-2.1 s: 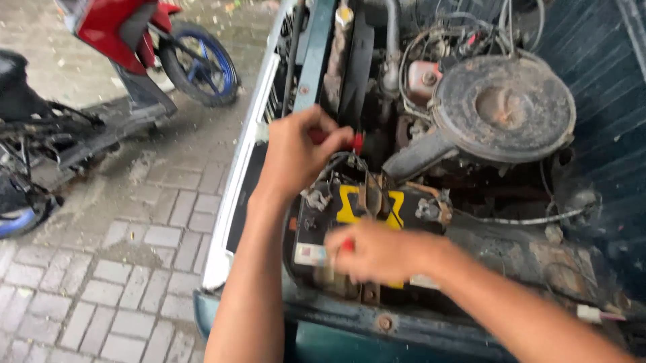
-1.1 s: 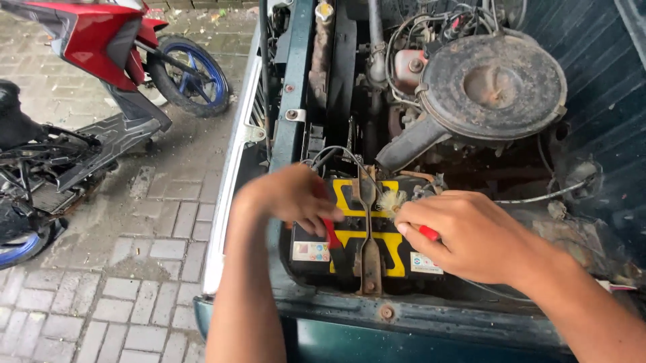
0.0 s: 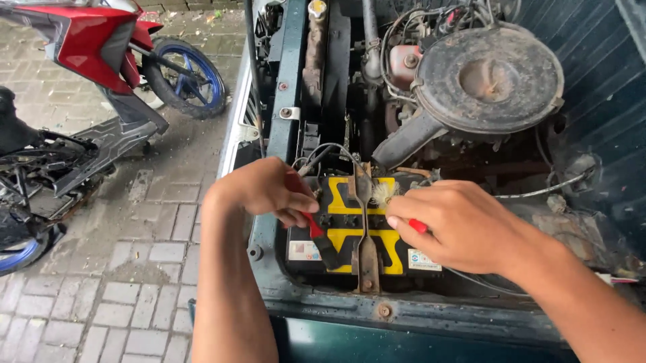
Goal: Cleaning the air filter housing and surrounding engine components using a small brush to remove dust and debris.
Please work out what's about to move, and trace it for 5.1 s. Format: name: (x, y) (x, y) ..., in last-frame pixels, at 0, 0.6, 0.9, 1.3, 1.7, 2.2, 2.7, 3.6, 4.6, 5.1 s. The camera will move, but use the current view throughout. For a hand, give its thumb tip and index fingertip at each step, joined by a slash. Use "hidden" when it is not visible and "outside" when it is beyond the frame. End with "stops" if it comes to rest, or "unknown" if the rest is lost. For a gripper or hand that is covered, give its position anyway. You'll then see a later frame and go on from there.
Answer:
red-handled brush with black bristles: (312, 225) (318, 231) (327, 239) (320, 230) (332, 222) (350, 185) (379, 226) (389, 238) (377, 207) (408, 232)
red-tipped wooden brush with pale bristles: (398, 210) (396, 215) (393, 217) (408, 241) (407, 271) (402, 232) (456, 232) (436, 211) (448, 194) (435, 196)
left hand: (316, 206)/(312, 211) (326, 218)/(322, 221) (338, 227)/(332, 231) (327, 215)/(322, 218) (343, 207)/(332, 218) (348, 160)/(345, 163) (389, 217)/(381, 215) (401, 233)/(392, 228) (389, 196)/(366, 207) (419, 225)/(387, 236)
right hand: (393, 220)/(403, 232) (390, 229)/(395, 235) (387, 229)/(395, 237) (391, 231)/(423, 257) (399, 272)/(423, 297) (397, 224)/(394, 251) (447, 219)/(453, 245) (434, 211)/(465, 227) (435, 184)/(473, 211) (414, 192)/(444, 213)

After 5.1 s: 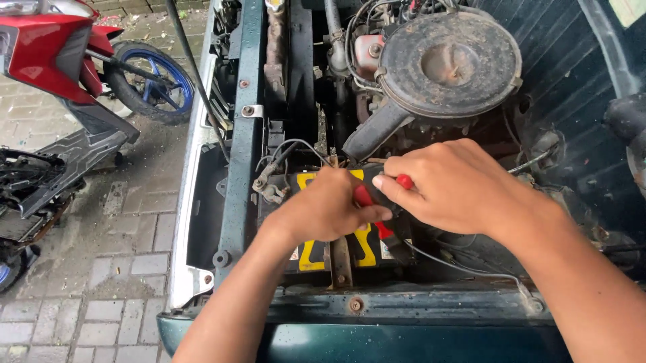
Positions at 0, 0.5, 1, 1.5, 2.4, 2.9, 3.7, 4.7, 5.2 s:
red-handled brush with black bristles: (378, 223) (368, 231) (332, 176) (312, 169) (327, 168) (324, 167) (321, 168) (314, 137) (317, 141)
red-tipped wooden brush with pale bristles: (402, 184) (405, 184) (426, 246) (417, 246) (398, 237) (382, 251) (394, 238) (406, 156) (372, 161)
left hand: (389, 215)/(358, 228) (380, 225)/(360, 236) (312, 143)/(316, 162) (279, 119)/(296, 141) (309, 124)/(318, 146) (305, 121)/(315, 145) (302, 123)/(312, 146) (276, 102)/(309, 130) (312, 122)/(311, 129)
right hand: (381, 181)/(412, 200) (383, 179)/(415, 198) (408, 238)/(425, 263) (403, 238)/(413, 263) (398, 229)/(425, 256) (373, 240)/(382, 266) (377, 235)/(388, 256) (402, 140)/(393, 164) (371, 160)/(372, 165)

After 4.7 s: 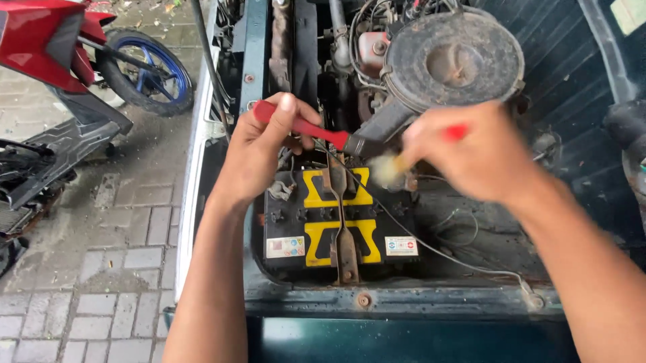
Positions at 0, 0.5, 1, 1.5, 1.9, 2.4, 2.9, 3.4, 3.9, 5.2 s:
red-handled brush with black bristles: (325, 134) (326, 138) (317, 131) (306, 119) (310, 103) (318, 111) (321, 114) (323, 114) (329, 116) (361, 98)
red-tipped wooden brush with pale bristles: (414, 154) (378, 159) (388, 167) (386, 172) (378, 160) (392, 147) (381, 171) (401, 133) (380, 167) (380, 131)
left hand: (290, 99)/(320, 127) (322, 120)/(320, 126) (300, 105)/(310, 120) (284, 99)/(301, 108) (298, 101)/(308, 97) (311, 107)/(316, 105) (312, 107)/(319, 108) (320, 114)/(324, 112) (326, 119)/(330, 115) (368, 88)/(363, 89)
right hand: (410, 138)/(400, 162) (377, 157)/(379, 163) (379, 165)/(384, 187) (379, 161)/(386, 181) (377, 166)/(374, 166) (386, 143)/(391, 156) (385, 172)/(378, 185) (401, 149)/(392, 150) (382, 174)/(375, 185) (379, 134)/(381, 134)

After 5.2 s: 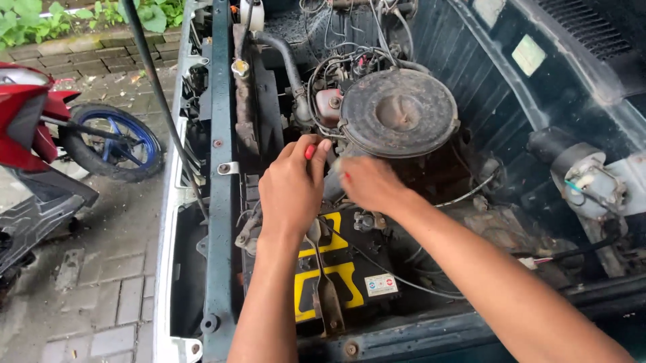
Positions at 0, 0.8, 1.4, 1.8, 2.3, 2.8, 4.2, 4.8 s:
red-handled brush with black bristles: (321, 153) (303, 158) (302, 162) (303, 164) (306, 164) (306, 166) (312, 167) (312, 172)
red-tipped wooden brush with pale bristles: (344, 176) (365, 158) (372, 159) (360, 167) (362, 170) (346, 190) (347, 154) (378, 160)
left hand: (326, 145)/(322, 145) (319, 151)/(317, 153) (316, 157)/(318, 155) (314, 158)/(317, 157) (315, 163)/(317, 161) (316, 165)/(317, 162) (321, 167)/(321, 164) (323, 174)/(326, 168)
right hand: (343, 179)/(345, 179) (366, 164)/(370, 165) (373, 158)/(379, 164) (362, 170)/(364, 176) (367, 178)/(368, 183) (352, 195)/(347, 199) (350, 158)/(347, 165) (378, 161)/(403, 180)

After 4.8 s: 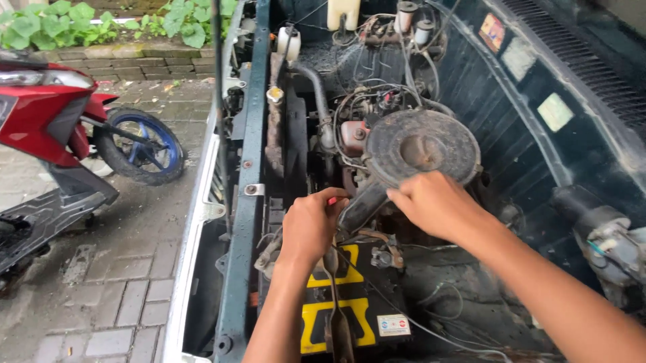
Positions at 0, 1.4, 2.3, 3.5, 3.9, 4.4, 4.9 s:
red-handled brush with black bristles: (332, 201) (329, 194) (333, 196) (353, 206) (354, 204) (368, 206) (369, 202)
red-tipped wooden brush with pale bristles: (398, 196) (411, 285) (410, 292) (415, 298) (421, 290) (405, 268) (402, 267)
left hand: (343, 204)/(346, 198) (340, 195)/(331, 215) (345, 195)/(335, 216) (354, 208)/(348, 222) (356, 207)/(346, 221) (377, 205)/(363, 221) (383, 199)/(366, 218)
right hand: (398, 196)/(422, 218) (398, 289)/(415, 290) (397, 296)/(416, 297) (400, 305)/(424, 307) (404, 302)/(429, 304) (407, 285)/(418, 289) (393, 278)/(405, 281)

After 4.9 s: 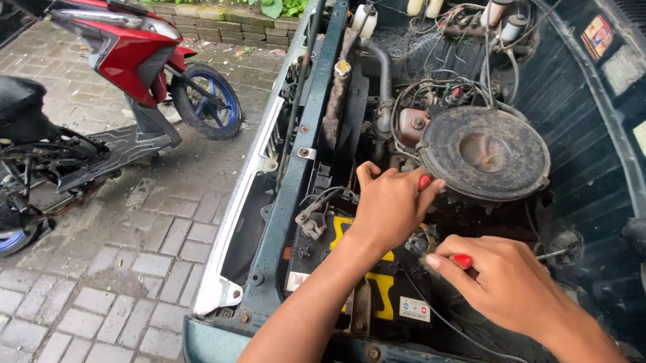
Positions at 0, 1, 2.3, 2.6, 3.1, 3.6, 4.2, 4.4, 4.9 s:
red-handled brush with black bristles: (424, 185) (388, 174) (179, 235) (204, 253) (305, 216) (369, 207) (362, 199) (370, 191) (375, 183)
red-tipped wooden brush with pale bristles: (443, 255) (423, 265) (412, 279) (417, 281) (422, 277) (408, 250) (402, 246) (391, 258) (396, 250)
left hand: (439, 184)/(417, 200) (389, 138)/(380, 165) (181, 257)/(178, 270) (200, 286)/(199, 270) (312, 201)/(308, 187) (370, 198)/(370, 192) (380, 177)/(375, 189) (385, 187)/(382, 183) (390, 175)/(391, 169)
right hand: (432, 263)/(443, 270) (424, 281)/(413, 266) (408, 291)/(404, 285) (416, 287)/(412, 283) (418, 286)/(415, 281) (407, 261)/(395, 256) (386, 252)/(387, 265) (389, 254)/(392, 272) (397, 251)/(399, 271)

